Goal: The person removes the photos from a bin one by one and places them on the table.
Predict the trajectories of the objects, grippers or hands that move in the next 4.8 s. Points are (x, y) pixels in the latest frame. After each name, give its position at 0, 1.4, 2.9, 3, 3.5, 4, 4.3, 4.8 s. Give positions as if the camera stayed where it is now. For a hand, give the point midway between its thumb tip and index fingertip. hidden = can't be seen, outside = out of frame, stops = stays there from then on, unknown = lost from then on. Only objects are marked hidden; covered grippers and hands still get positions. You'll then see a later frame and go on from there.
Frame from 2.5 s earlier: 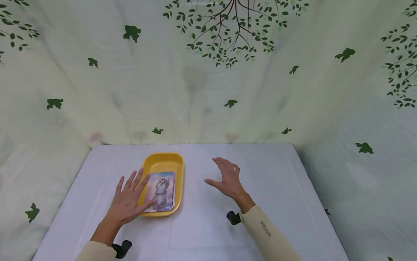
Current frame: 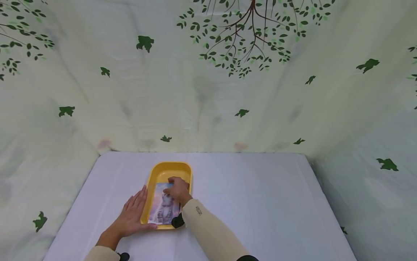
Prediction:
kitten photo with pastel sky: (164, 204) (166, 205) (210, 183) (209, 183) (206, 184) stops
right hand: (160, 184) (163, 190) (209, 166) (206, 167) (204, 169) (201, 171) (204, 169) (202, 167)

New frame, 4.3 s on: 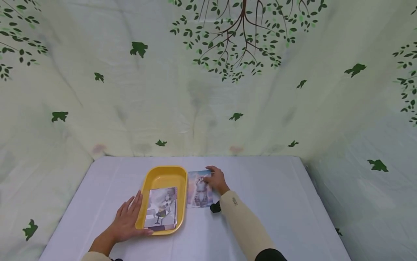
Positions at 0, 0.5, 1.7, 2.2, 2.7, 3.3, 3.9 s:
right hand: (199, 173) (198, 171) (155, 188) (156, 190) (156, 193) stops

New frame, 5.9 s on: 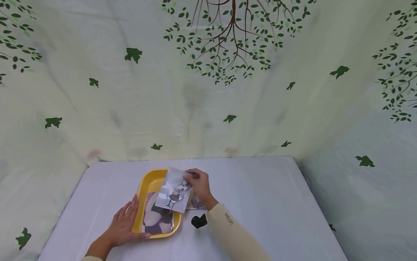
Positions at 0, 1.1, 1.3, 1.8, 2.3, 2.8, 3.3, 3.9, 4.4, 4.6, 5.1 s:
gray photo of a character on a chair: (175, 191) (223, 189) stops
right hand: (178, 174) (218, 174) (218, 176) (218, 174) (187, 178) (159, 189) (151, 191) stops

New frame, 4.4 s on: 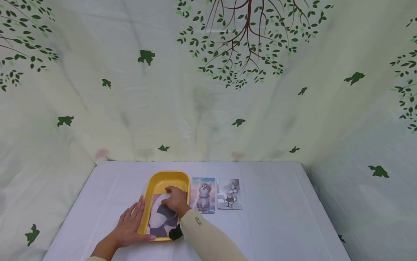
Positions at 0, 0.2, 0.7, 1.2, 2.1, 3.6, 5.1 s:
black and white panda photo: (164, 215) (163, 216) (163, 213) (162, 213) (185, 195) (257, 197) (257, 198)
right hand: (157, 195) (157, 194) (156, 194) (156, 194) (188, 175) (252, 180) (189, 186)

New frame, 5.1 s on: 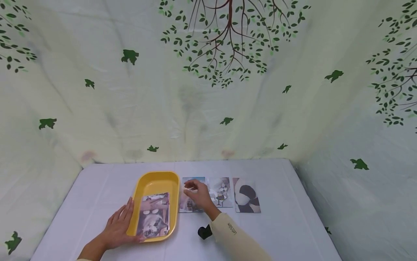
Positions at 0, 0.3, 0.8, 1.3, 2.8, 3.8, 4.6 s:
mauve photo of a gray furry animal: (154, 216) (154, 216) (154, 216) (154, 216) (150, 217) (160, 202) (200, 189)
right hand: (178, 186) (162, 188) (150, 195) (149, 199) (143, 200) (159, 183) (198, 171)

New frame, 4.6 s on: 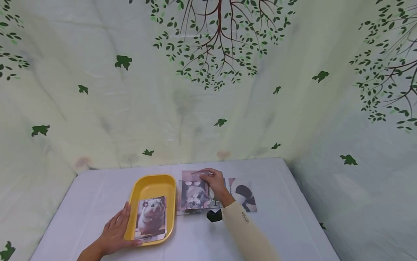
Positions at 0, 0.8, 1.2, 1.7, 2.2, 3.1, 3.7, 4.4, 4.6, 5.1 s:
mauve photo of a gray furry animal: (195, 190) (242, 190) (265, 190) (269, 197) stops
right hand: (194, 173) (241, 175) (262, 175) (267, 182) (268, 181) (200, 180) (161, 192) (145, 197) (145, 198) (144, 202)

